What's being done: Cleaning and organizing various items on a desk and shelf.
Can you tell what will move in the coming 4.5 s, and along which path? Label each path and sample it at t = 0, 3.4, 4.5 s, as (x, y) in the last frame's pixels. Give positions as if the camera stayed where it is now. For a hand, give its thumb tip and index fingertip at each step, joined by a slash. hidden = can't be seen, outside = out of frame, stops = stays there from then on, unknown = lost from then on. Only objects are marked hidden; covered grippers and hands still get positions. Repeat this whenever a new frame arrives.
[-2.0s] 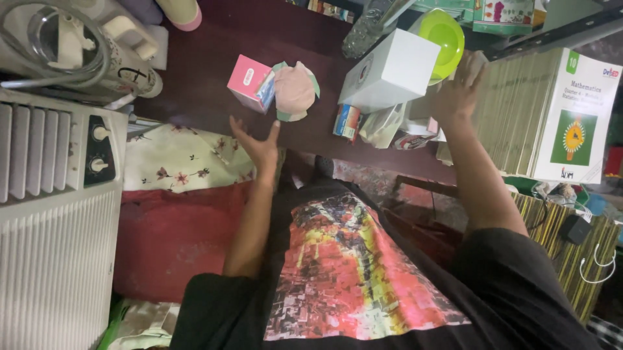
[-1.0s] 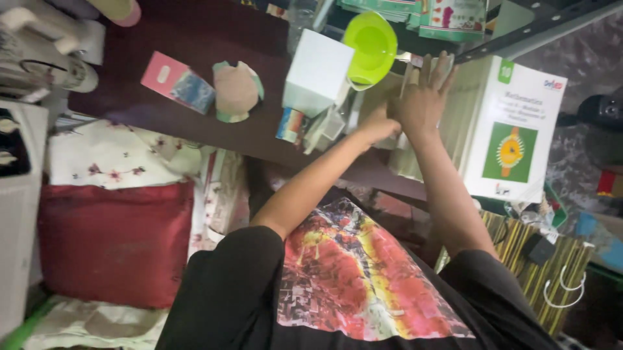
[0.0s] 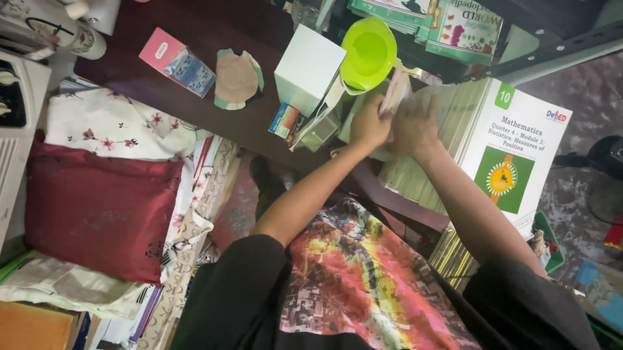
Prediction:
pink booklet with wooden cutout board: (394, 93) hidden (243, 134)
left hand: (392, 109)/(386, 101) (313, 167)/(322, 153) (241, 146)/(243, 123)

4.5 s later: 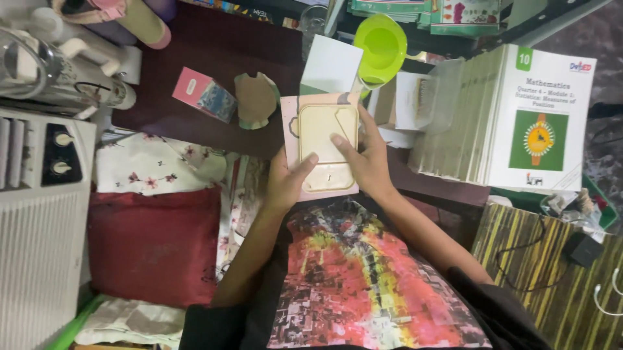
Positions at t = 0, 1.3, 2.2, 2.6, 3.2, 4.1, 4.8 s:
pink and blue carton box: (204, 95) (204, 95) (204, 95) (204, 95) (204, 95) (179, 113) (182, 127)
round pink and green rag: (256, 100) (256, 100) (256, 100) (256, 100) (256, 100) (227, 112) (162, 117)
pink booklet with wooden cutout board: (322, 145) (415, 99) (414, 107) (417, 105) (398, 113) stops
clear plastic container: (441, 95) (441, 95) (440, 90) (434, 90) (408, 97) stops
left hand: (315, 157)/(311, 137) (422, 113)/(407, 89) (423, 110)/(416, 96) (411, 129)/(407, 119) (230, 161)/(225, 144) (149, 109)/(148, 101) (143, 121)/(162, 107)
right hand: (336, 139)/(354, 105) (433, 135)/(456, 100) (441, 125)/(442, 103) (425, 136)/(429, 115) (247, 162)/(242, 143) (202, 119)/(205, 112) (131, 137)/(119, 95)

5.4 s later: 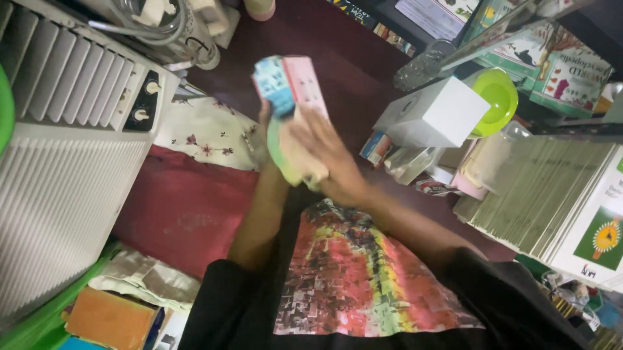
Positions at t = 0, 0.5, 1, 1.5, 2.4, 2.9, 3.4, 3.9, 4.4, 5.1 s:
pink and blue carton box: (290, 102) (295, 96) (307, 131) (340, 155) (297, 139) (278, 123) (377, 90) (393, 98) stops
round pink and green rag: (297, 153) (294, 145) (319, 111) (346, 139) (326, 150) (332, 142) (361, 175) (361, 160) (363, 169) (360, 140)
yellow bottle with pink lid: (260, 9) (260, 9) (260, 9) (260, 9) (260, 9) (260, 9) (260, 9) (260, 9) outside (284, 49)
left hand: (268, 107)/(294, 93) (279, 110)/(306, 97) (291, 118)/(317, 111) (332, 139)/(357, 132) (274, 133)/(306, 118) (242, 123)/(262, 102) (376, 109)/(357, 78) (324, 57)/(289, 39) outside (302, 54)/(275, 29)
right hand: (308, 162)/(303, 116) (301, 158)/(300, 115) (343, 133)/(354, 81) (380, 164)/(393, 112) (340, 179)/(335, 134) (332, 144)/(318, 148) (377, 172)/(368, 165) (374, 163)/(374, 149) (376, 166)/(375, 156) (358, 142)/(357, 130)

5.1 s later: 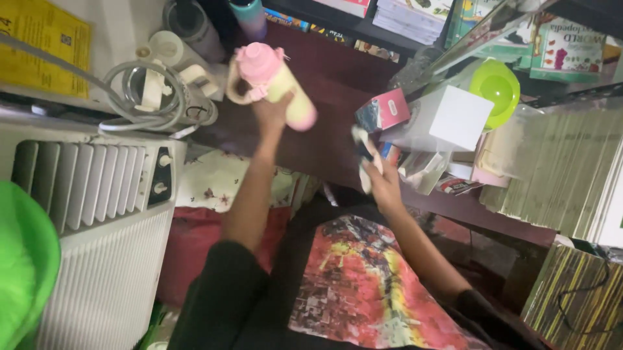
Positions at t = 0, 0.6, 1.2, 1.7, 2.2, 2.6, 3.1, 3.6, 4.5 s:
round pink and green rag: (367, 156) (331, 168) (360, 136) (370, 143) (357, 137) (349, 183) (355, 185) (363, 200) (332, 205)
yellow bottle with pink lid: (275, 86) (292, 146) (334, 164) (331, 184) (335, 198) (309, 175) (315, 176) (323, 167) (311, 200)
left hand: (293, 92)/(264, 77) (273, 161)/(272, 124) (329, 164)/(318, 136) (299, 191)/(337, 159) (302, 192)/(350, 176) (314, 194)/(297, 163) (338, 201)/(300, 162) (345, 202)/(312, 164) (348, 220)/(301, 180)
right hand: (365, 166)/(362, 153) (325, 192)/(329, 146) (342, 165)/(358, 113) (366, 169)/(359, 160) (359, 151)/(348, 124) (343, 203)/(338, 174) (345, 174)/(329, 177) (358, 172)/(338, 174) (330, 200)/(333, 184)

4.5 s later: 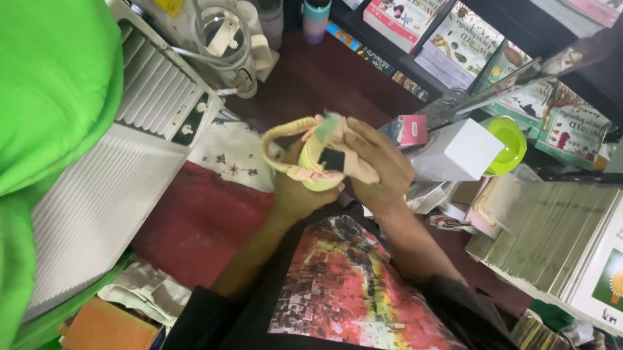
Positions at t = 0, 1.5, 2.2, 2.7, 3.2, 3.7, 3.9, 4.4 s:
round pink and green rag: (341, 151) (343, 173) (352, 146) (342, 184) (358, 150) (370, 187) (371, 185) (360, 203)
yellow bottle with pink lid: (316, 163) (308, 152) (326, 137) (320, 148) (326, 149) (336, 154) (340, 149) (391, 90)
left hand: (344, 187)/(316, 136) (320, 170)/(312, 136) (336, 149)/(323, 124) (301, 143)/(322, 116) (341, 163)/(324, 129) (331, 169)/(328, 143) (361, 165)/(349, 137) (404, 107)/(383, 73)
right hand: (341, 148)/(349, 131) (337, 197)/(337, 181) (335, 174)/(350, 140) (335, 183)/(338, 156) (351, 164)/(348, 145) (363, 188)/(358, 194) (367, 184)/(359, 180) (373, 197)/(355, 194)

